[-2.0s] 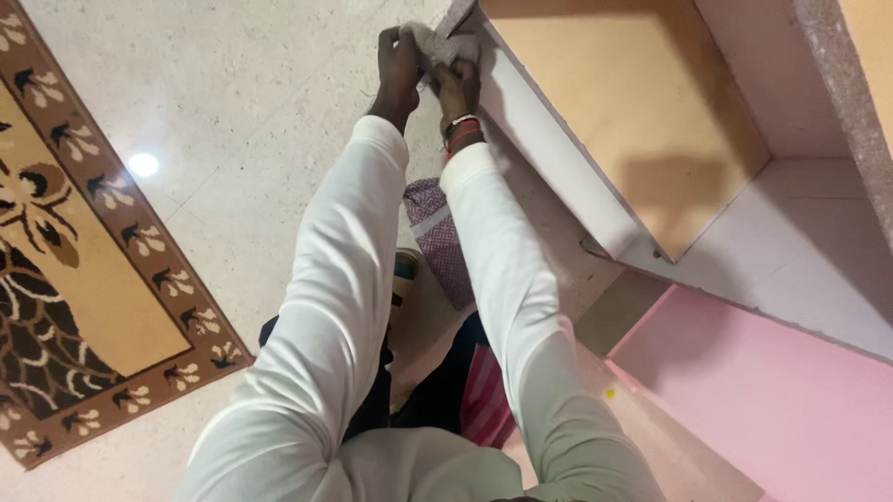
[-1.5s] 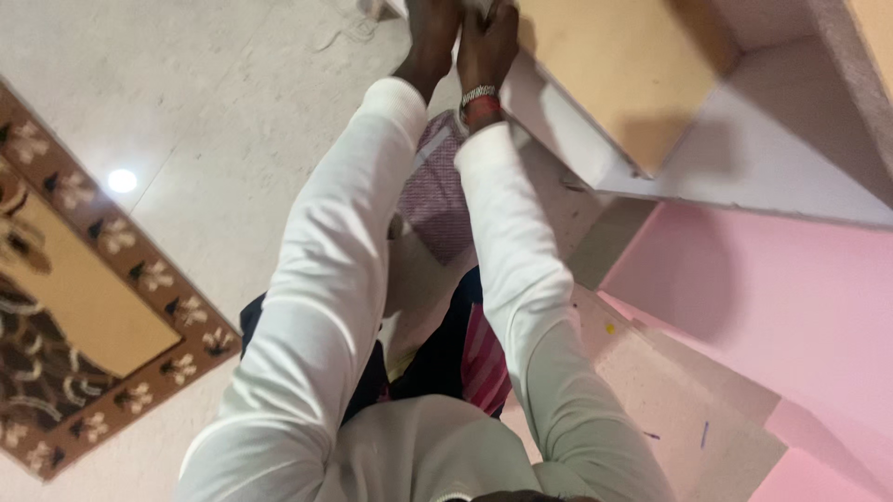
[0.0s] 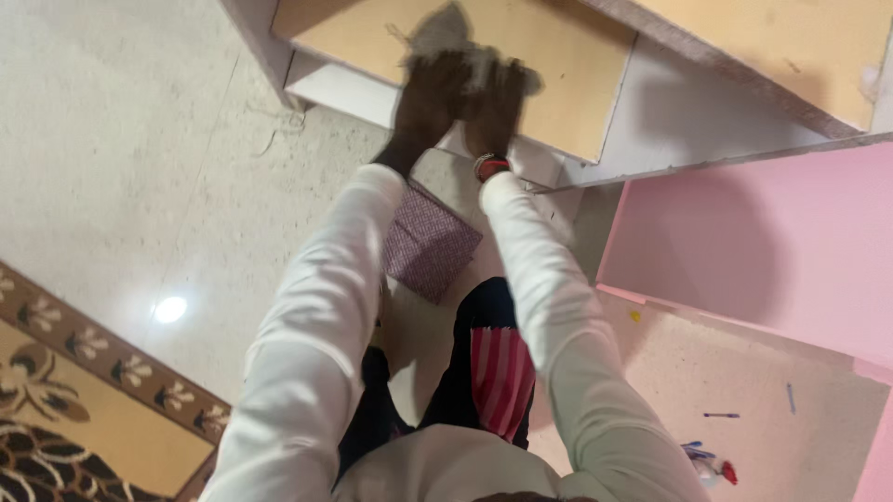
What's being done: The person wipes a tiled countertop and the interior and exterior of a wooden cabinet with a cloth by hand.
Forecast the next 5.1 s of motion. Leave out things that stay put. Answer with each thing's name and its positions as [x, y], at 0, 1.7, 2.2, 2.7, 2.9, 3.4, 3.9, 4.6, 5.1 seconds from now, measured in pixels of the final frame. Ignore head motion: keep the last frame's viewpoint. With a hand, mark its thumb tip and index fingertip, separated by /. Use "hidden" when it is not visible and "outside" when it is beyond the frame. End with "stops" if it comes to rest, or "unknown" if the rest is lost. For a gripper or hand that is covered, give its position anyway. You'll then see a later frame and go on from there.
grey-brown wiping cloth: [463, 56] [834, 88] outside outside outside [711, 46] hidden hidden hidden
right hand: [467, 85]/[495, 54] [840, 112]/outside outside outside outside [716, 120]/[728, 76] unknown

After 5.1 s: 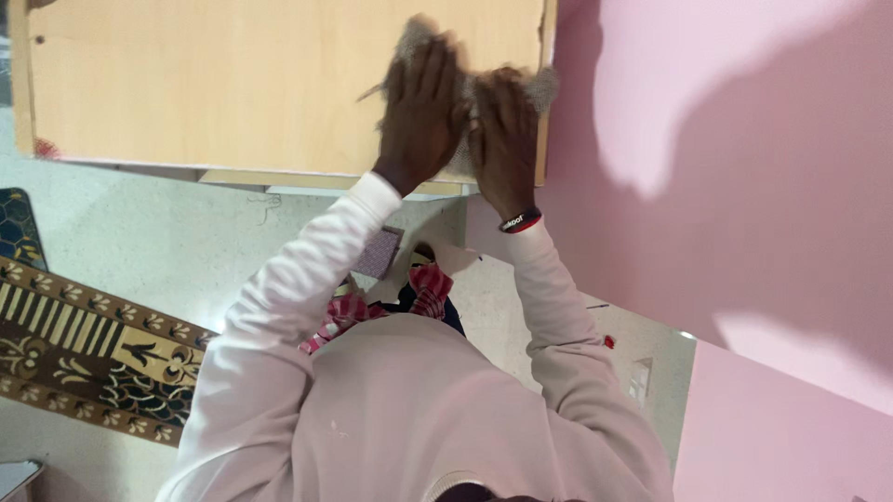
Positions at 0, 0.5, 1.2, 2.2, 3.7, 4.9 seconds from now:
grey-brown wiping cloth: [463, 84] [488, 51] outside outside outside [478, 82]
left hand: [463, 107]/[446, 52] [478, 74]/[472, 26] outside outside outside [464, 130]/[460, 83]
right hand: [475, 122]/[483, 83] [496, 72]/[501, 29] outside outside outside [478, 131]/[486, 88]

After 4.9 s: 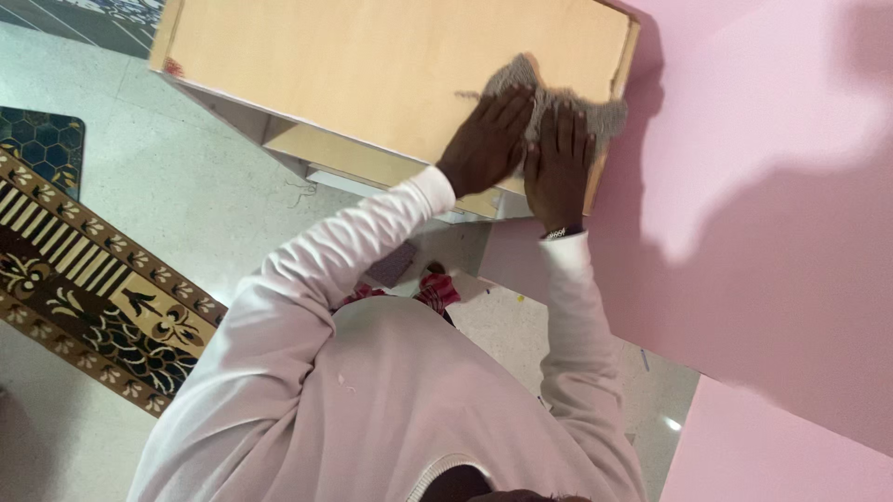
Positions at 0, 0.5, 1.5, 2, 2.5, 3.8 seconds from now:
grey-brown wiping cloth: [544, 106] [248, 19] [550, 97] outside outside [453, 121]
left hand: [521, 145]/[528, 103] [239, 76]/[215, 23] [531, 119]/[535, 76] outside outside [438, 154]/[437, 113]
right hand: [534, 149]/[549, 113] [258, 77]/[254, 23] [543, 129]/[560, 93] [513, 5]/outside outside [439, 148]/[454, 112]

